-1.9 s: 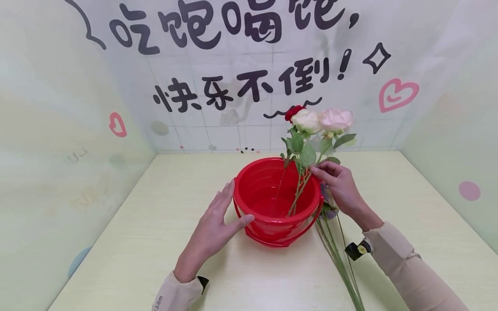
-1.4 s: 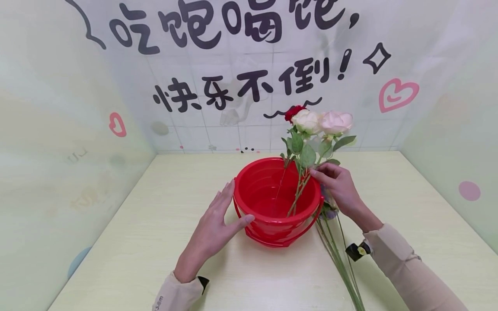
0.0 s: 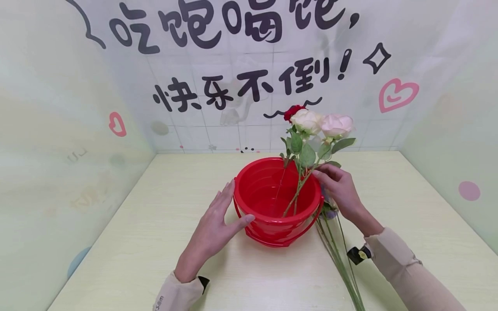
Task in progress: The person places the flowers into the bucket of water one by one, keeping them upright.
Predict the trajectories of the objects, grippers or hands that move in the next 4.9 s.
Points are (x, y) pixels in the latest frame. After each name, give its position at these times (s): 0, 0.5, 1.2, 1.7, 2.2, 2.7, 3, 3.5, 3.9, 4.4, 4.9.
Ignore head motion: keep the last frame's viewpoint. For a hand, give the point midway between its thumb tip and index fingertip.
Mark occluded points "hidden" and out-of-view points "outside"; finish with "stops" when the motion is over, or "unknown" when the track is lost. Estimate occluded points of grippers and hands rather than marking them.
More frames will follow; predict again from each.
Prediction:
purple flower: (330, 207) (330, 207) (330, 207) (330, 207) (330, 207) (330, 207) (330, 207) (335, 197) (337, 195) (341, 191) (348, 185)
right hand: (306, 173) (309, 174) (319, 184) (333, 196) (338, 212) (337, 222) (335, 223) (332, 224) (333, 222) (338, 216) (344, 210)

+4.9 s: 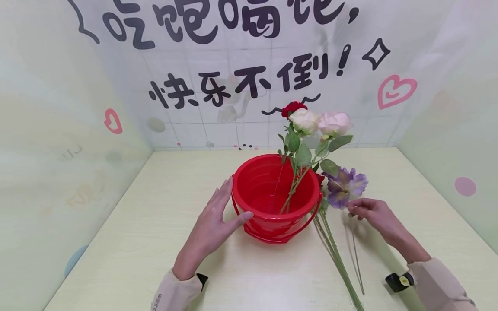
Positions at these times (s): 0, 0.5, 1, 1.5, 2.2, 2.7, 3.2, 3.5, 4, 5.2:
purple flower: (345, 185) (356, 175) (365, 164) (375, 148) (392, 130) (396, 118) (370, 105) (364, 99) (367, 99) (354, 117)
right hand: (341, 208) (346, 202) (354, 191) (358, 180) (369, 166) (368, 156) (345, 147) (337, 142) (333, 134) (322, 150)

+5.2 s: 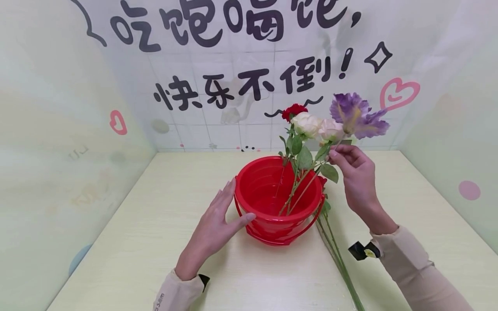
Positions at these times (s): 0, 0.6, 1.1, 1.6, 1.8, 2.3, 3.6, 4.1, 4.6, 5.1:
purple flower: (357, 118) (347, 131) (341, 139) (336, 143) stops
right hand: (325, 151) (314, 165) (310, 172) (308, 177) (309, 176) (308, 175) (328, 182) (336, 198) (321, 215) (313, 219)

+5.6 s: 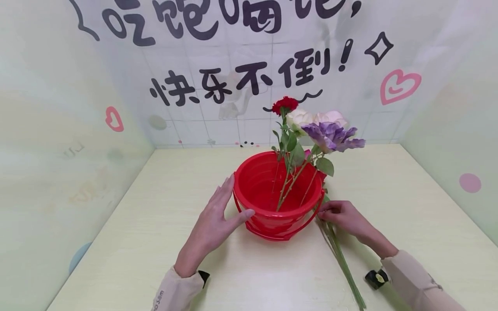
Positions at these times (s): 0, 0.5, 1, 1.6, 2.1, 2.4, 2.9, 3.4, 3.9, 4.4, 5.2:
bright pink rose: (307, 154) (308, 152) (334, 141) (371, 126) (399, 103) (406, 88) (419, 70) (430, 53) (456, 60) (456, 63) (416, 69)
right hand: (312, 214) (315, 211) (324, 199) (339, 184) (353, 173) (355, 167) (354, 154) (352, 139) (359, 130) (353, 134) (327, 153)

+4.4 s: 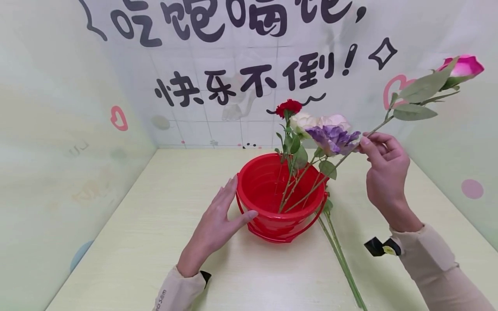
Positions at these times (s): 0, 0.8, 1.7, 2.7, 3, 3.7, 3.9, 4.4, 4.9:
bright pink rose: (461, 69) (420, 74) (380, 90) (372, 98) (373, 102) (376, 109) (376, 109) (376, 110) (378, 115)
right hand: (356, 137) (331, 155) (313, 168) (303, 174) (303, 174) (307, 175) (308, 175) stops

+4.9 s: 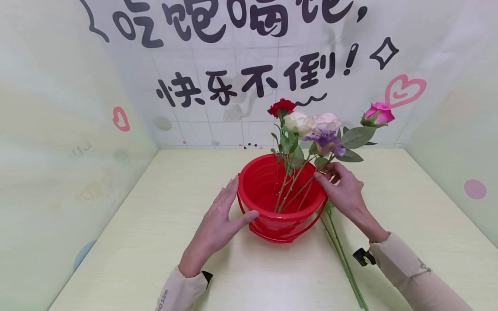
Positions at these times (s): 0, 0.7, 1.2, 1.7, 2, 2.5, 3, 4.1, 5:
red rose: hidden hidden (328, 181) (328, 181) (328, 181) (328, 181) (328, 181) (331, 179) (354, 157)
right hand: (311, 173) (323, 177) (330, 195) (328, 211) (326, 216) (324, 220) (323, 221) (330, 215) (349, 197)

